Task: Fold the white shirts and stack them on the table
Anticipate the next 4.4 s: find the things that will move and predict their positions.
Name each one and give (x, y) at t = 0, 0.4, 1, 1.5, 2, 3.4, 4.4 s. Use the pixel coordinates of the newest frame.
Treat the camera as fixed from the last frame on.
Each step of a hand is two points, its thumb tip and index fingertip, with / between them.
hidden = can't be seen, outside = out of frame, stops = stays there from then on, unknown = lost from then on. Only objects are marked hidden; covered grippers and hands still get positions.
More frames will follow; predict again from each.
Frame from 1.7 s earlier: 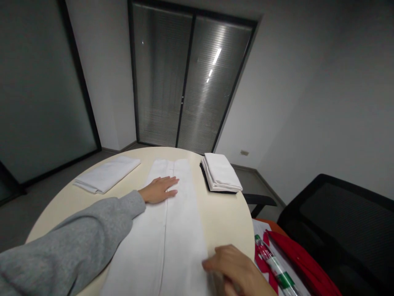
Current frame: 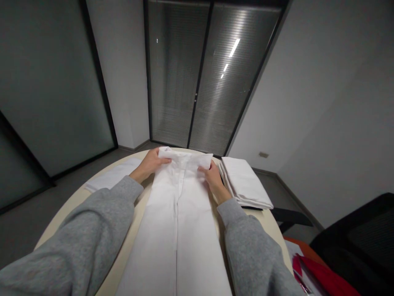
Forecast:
white shirt: (177, 226) (173, 264) (174, 268) (176, 252) (171, 257) (163, 264) (166, 256)
left hand: (173, 162)/(171, 154) (152, 213)/(163, 210) (157, 185)/(156, 185) (165, 185)/(160, 175) (166, 193)/(162, 172) (161, 186)/(163, 180) (180, 199)/(183, 184)
right hand: (200, 168)/(202, 162) (209, 211)/(200, 200) (206, 222)/(199, 218) (203, 184)/(208, 180) (202, 185)/(207, 183) (201, 198)/(201, 192) (179, 199)/(181, 186)

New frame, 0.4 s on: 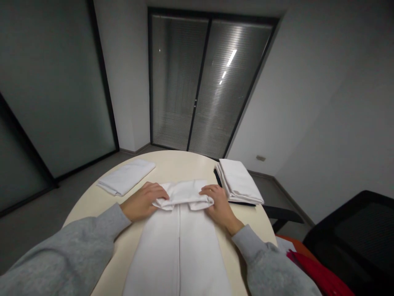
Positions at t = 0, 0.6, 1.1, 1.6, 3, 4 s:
white shirt: (179, 238) (180, 239) (181, 230) (177, 233) (172, 238) (173, 233)
left hand: (159, 204)/(168, 202) (163, 181)/(161, 182) (169, 182)/(164, 174) (170, 188)/(166, 171) (165, 183)/(167, 178) (182, 194)/(185, 182)
right hand: (207, 203)/(200, 194) (205, 212)/(199, 209) (203, 182)/(207, 179) (202, 183)/(206, 182) (201, 194)/(200, 189) (181, 194)/(183, 184)

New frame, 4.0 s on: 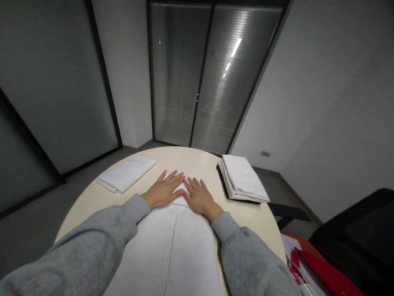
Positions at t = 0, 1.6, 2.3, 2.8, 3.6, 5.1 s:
white shirt: (172, 234) (169, 267) (174, 234) (171, 235) (173, 226) (164, 233)
right hand: (183, 192)/(184, 181) outside (212, 245)/(211, 260) (212, 244)/(205, 220) (185, 224)/(180, 206) (172, 249)/(172, 248)

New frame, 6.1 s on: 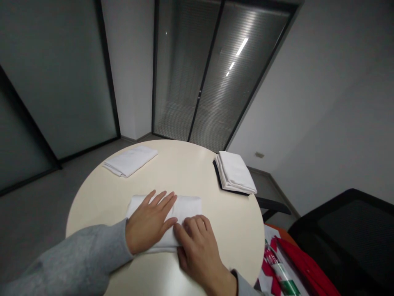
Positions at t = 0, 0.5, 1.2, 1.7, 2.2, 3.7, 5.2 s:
white shirt: (165, 222) (168, 225) (170, 225) (163, 229) (164, 241) (188, 234) (237, 166)
left hand: (176, 218)/(179, 199) (173, 253)/(178, 207) (179, 264)/(187, 210) (154, 217)/(153, 197) (150, 203)/(155, 194) (184, 195)/(185, 196) (184, 188)/(185, 185)
right hand: (182, 243)/(175, 227) (206, 240)/(191, 223) (178, 214)/(177, 195) (173, 219)/(178, 199) (173, 231)/(176, 206) (198, 224)/(191, 217) (242, 167)/(246, 170)

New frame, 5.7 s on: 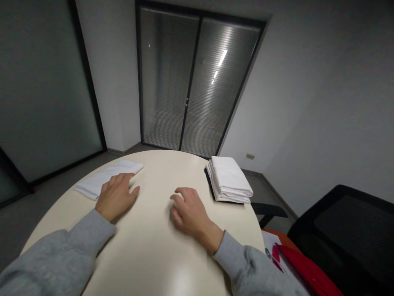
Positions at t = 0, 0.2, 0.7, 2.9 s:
white shirt: (107, 177) (110, 177) (136, 185) (165, 208)
left hand: (138, 186)/(135, 176) (125, 186)/(118, 176) (136, 193)/(138, 190) (170, 207)/(172, 201)
right hand: (176, 209)/(171, 200) (172, 217)/(168, 210) (180, 215)/(175, 198) (190, 209)/(189, 206)

